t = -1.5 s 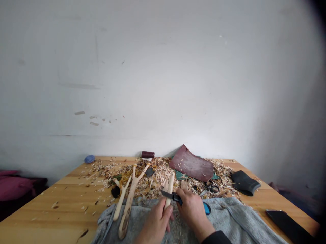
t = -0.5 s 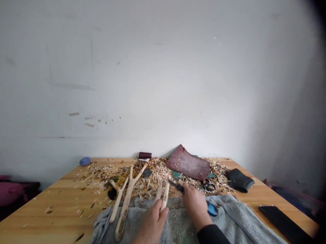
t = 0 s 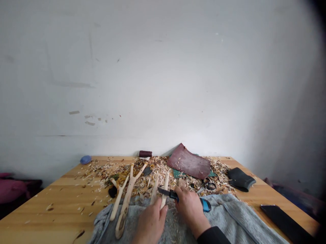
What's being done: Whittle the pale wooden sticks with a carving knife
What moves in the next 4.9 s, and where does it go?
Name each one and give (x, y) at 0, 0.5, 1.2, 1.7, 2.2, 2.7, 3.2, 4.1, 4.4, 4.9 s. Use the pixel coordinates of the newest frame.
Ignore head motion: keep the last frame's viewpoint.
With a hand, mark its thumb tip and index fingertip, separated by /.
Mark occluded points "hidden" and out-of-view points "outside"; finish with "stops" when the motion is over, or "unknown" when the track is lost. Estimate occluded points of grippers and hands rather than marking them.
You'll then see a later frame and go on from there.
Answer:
carving knife with blue and black handle: (175, 196) (174, 197) (177, 195) (176, 195) (191, 183) (176, 195) (177, 195) (176, 197) (173, 200) (173, 200)
left hand: (163, 206)/(164, 209) (165, 208)/(165, 210) (164, 208)/(166, 214) (166, 208)/(167, 216) (167, 206)/(168, 218) (165, 209)/(164, 212) (165, 210)/(165, 213) (165, 206)/(167, 214) (164, 204)/(168, 212) (168, 206)/(170, 209)
right hand: (180, 198)/(175, 194) (180, 197)/(176, 195) (179, 196)/(176, 193) (179, 197)/(175, 193) (191, 187)/(189, 186) (181, 197)/(176, 194) (184, 194)/(178, 192) (178, 200)/(175, 196) (177, 201)/(174, 199) (179, 199)/(175, 199)

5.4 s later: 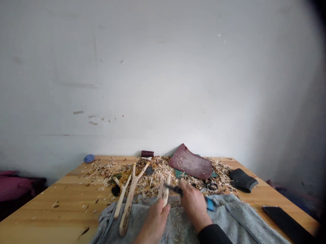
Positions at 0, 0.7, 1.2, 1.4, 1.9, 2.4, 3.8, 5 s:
carving knife with blue and black handle: (179, 190) (173, 199) (174, 199) (183, 186) (176, 197) (173, 201) stops
right hand: (190, 191)/(183, 188) (178, 200)/(173, 199) (181, 197)/(176, 196) (193, 189)/(187, 187) (179, 200)/(175, 196) (177, 202)/(174, 200) stops

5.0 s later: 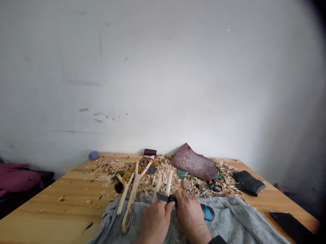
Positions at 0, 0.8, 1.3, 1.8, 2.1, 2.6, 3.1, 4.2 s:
carving knife with blue and black handle: (173, 199) (185, 186) (175, 201) (172, 201) stops
right hand: (181, 200)/(176, 198) (192, 191)/(188, 188) (183, 204)/(177, 201) (182, 204)/(176, 202) (182, 203)/(176, 202) (183, 200)/(177, 198) stops

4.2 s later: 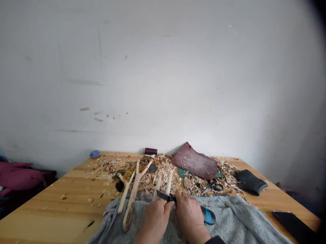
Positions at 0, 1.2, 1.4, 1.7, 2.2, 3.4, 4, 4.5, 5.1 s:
carving knife with blue and black handle: (173, 199) (193, 183) (188, 188) (175, 200) (174, 199) (172, 199) (173, 197) (173, 201) (172, 199)
pale forked wooden stick: hidden (174, 207) (170, 203) (166, 202) stops
right hand: (183, 200)/(177, 199) (198, 189)/(194, 187) (192, 191)/(189, 188) (182, 201)/(176, 199) (181, 202)/(176, 201) (181, 200)/(174, 200) (183, 199)/(176, 196) (183, 202)/(175, 200) (182, 202)/(175, 201)

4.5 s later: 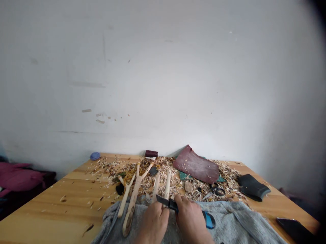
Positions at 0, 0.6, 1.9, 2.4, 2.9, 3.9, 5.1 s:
carving knife with blue and black handle: (174, 205) (173, 204) (172, 203) (173, 202) (191, 188) (181, 198) (181, 198)
pale forked wooden stick: (166, 204) (167, 204) (167, 203) (168, 201) (169, 202) (164, 211) (166, 214)
left hand: (163, 207)/(168, 215) (169, 206)/(169, 215) (168, 204)/(169, 211) (168, 203)/(168, 212) (168, 204)/(170, 217) (172, 209)/(163, 195) (173, 197)/(172, 213)
right hand: (184, 206)/(177, 204) (183, 207)/(176, 205) (182, 206)/(175, 206) (184, 204)/(176, 203) (196, 195)/(191, 190) (185, 203)/(182, 199) (190, 203)/(182, 198)

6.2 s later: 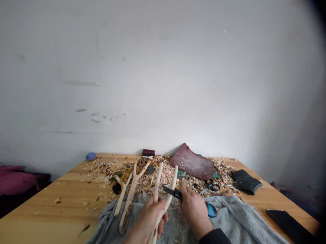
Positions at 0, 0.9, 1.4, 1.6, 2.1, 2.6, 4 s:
carving knife with blue and black handle: (178, 195) (176, 196) (178, 194) (179, 193) (197, 185) (175, 197) (174, 197)
pale forked wooden stick: (162, 211) (161, 211) (162, 212) (161, 212) (158, 210) (159, 210) (162, 202)
left hand: (167, 194)/(165, 207) (165, 194)/(161, 201) (166, 196)/(162, 203) (165, 196)/(161, 203) (162, 199)/(160, 207) (162, 197)/(159, 200) (165, 201)/(163, 201)
right hand: (187, 198)/(179, 192) (183, 199)/(177, 195) (187, 196)/(180, 191) (188, 193)/(181, 191) (201, 190)/(196, 188) (185, 199)/(178, 196) (182, 196)/(177, 195)

